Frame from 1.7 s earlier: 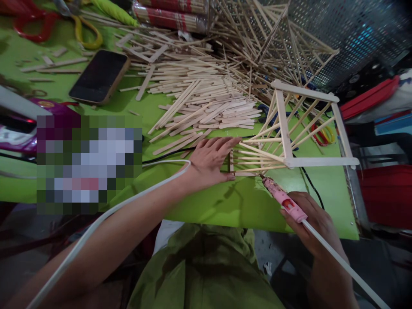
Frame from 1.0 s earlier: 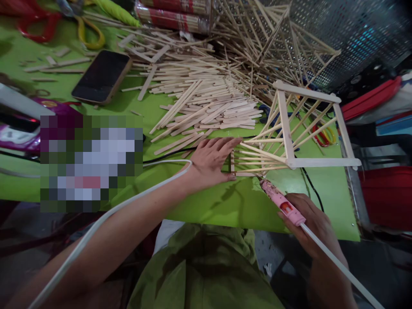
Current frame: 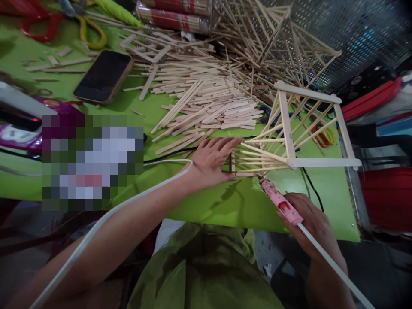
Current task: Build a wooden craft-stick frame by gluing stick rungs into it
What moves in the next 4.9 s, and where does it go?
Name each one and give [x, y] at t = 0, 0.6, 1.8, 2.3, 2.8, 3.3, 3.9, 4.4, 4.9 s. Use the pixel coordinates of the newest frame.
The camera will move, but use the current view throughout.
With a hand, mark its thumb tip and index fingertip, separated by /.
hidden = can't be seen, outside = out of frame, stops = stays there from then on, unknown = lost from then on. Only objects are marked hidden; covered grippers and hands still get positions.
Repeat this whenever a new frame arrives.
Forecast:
pink hot glue gun: [281, 202] [283, 203] [281, 203] [281, 204] [281, 203] [280, 202] [292, 202] [307, 192] [311, 202]
craft-stick frame with rungs: [295, 136] [295, 136] [293, 136] [291, 137] [291, 139] [290, 139] [286, 139] [278, 139] [281, 148]
right hand: [282, 210]/[280, 201] [284, 211]/[280, 202] [282, 210]/[280, 201] [283, 211]/[280, 201] [282, 209]/[279, 200] [282, 210]/[278, 201] [287, 209]/[282, 202] [303, 204]/[290, 198] [305, 213]/[290, 201]

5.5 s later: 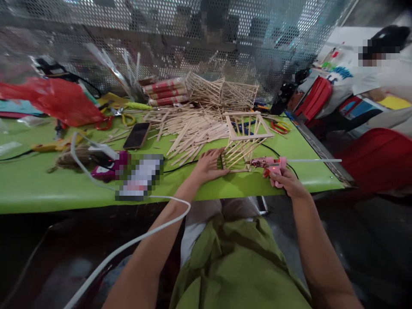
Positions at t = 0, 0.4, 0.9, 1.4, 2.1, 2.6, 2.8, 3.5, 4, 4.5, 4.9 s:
pink hot glue gun: [272, 167] [274, 172] [272, 174] [270, 174] [269, 175] [266, 176] stops
right hand: [269, 173]/[265, 175] [268, 180]/[266, 181] [268, 182]/[268, 184] [266, 182]/[265, 182] [264, 184]/[263, 183] [262, 185]/[260, 178] [262, 185]/[260, 178] [262, 185]/[262, 181] [262, 186]/[261, 181] [262, 185]/[265, 184] [263, 186]/[265, 183]

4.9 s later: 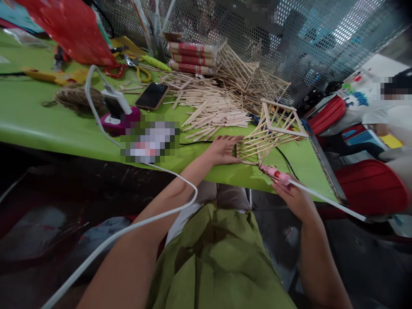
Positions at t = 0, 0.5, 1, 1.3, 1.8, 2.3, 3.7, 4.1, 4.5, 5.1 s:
pink hot glue gun: [277, 174] [275, 174] [275, 174] [275, 174] [276, 174] [275, 175] [309, 163] stops
craft-stick frame with rungs: [270, 131] [270, 131] [270, 131] [270, 131] [270, 132] [269, 132] [258, 137] [258, 137] [261, 139] [286, 140]
left hand: [241, 162]/[243, 137] [241, 162]/[243, 137] [241, 162]/[243, 137] [241, 162]/[243, 137] [241, 162]/[243, 137] [241, 162]/[243, 138] [239, 160]/[239, 140] [242, 155]/[240, 133] [262, 100]/[252, 109] [270, 109]/[257, 121]
right hand: [273, 183]/[273, 181] [272, 183]/[274, 183] [273, 183]/[275, 184] [272, 183]/[273, 182] [272, 183]/[274, 182] [271, 183]/[272, 182] [310, 158]/[309, 169] [308, 152]/[300, 153] [306, 116]/[289, 129] [325, 124]/[313, 130]

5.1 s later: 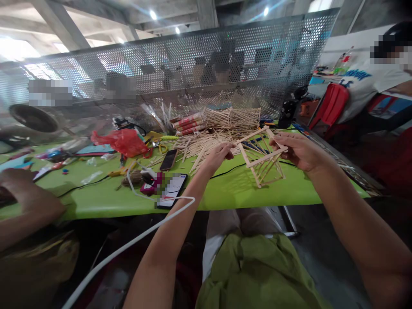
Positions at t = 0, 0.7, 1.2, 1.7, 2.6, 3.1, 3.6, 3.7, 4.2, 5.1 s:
craft-stick frame with rungs: [259, 157] [244, 149] [245, 161] stops
thin wooden stick: hidden hidden hidden hidden [206, 153] [245, 184] [267, 179] [268, 175] [254, 170] [252, 173]
left hand: [234, 143]/[235, 151] [230, 157]/[233, 156] [239, 167]/[240, 163] [216, 158]/[215, 155] [200, 165]/[201, 166] [228, 189]/[228, 188] [244, 192]/[247, 192] [236, 188]/[239, 186] stops
right hand: [272, 139]/[271, 144] [253, 174]/[251, 177] [252, 186]/[252, 187] [259, 190]/[254, 187] [262, 185]/[261, 183] [261, 186]/[257, 184] [259, 184]/[258, 186] [261, 178]/[261, 180] [253, 171]/[256, 172] [253, 175]/[249, 172]

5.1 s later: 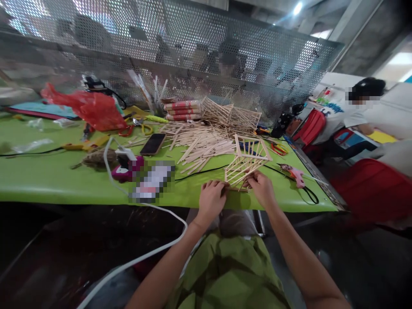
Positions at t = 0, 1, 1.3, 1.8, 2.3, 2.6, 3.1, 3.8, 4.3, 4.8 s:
left hand: [225, 190]/[228, 187] [227, 190]/[229, 187] [227, 190]/[228, 187] [227, 190]/[229, 186] [227, 190]/[228, 186] [227, 190]/[228, 185] [225, 172]/[227, 172] [257, 148]/[255, 152] [260, 151]/[257, 155] [261, 152]/[258, 154]

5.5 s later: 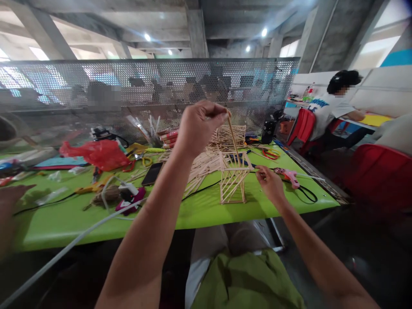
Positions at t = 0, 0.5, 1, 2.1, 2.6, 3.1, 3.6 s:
thin wooden stick: [234, 139] [214, 185] [216, 206] [270, 225] [270, 206] [273, 203] [276, 197]
blue cutter pliers: [243, 160] [243, 160] [278, 137] [350, 198] [318, 202] [299, 205] [297, 205]
left hand: [227, 116]/[230, 116] [212, 160]/[214, 162] [229, 181]/[230, 183] [299, 201]/[293, 206] [287, 193]/[283, 197] [285, 194]/[279, 197] [280, 193]/[276, 195]

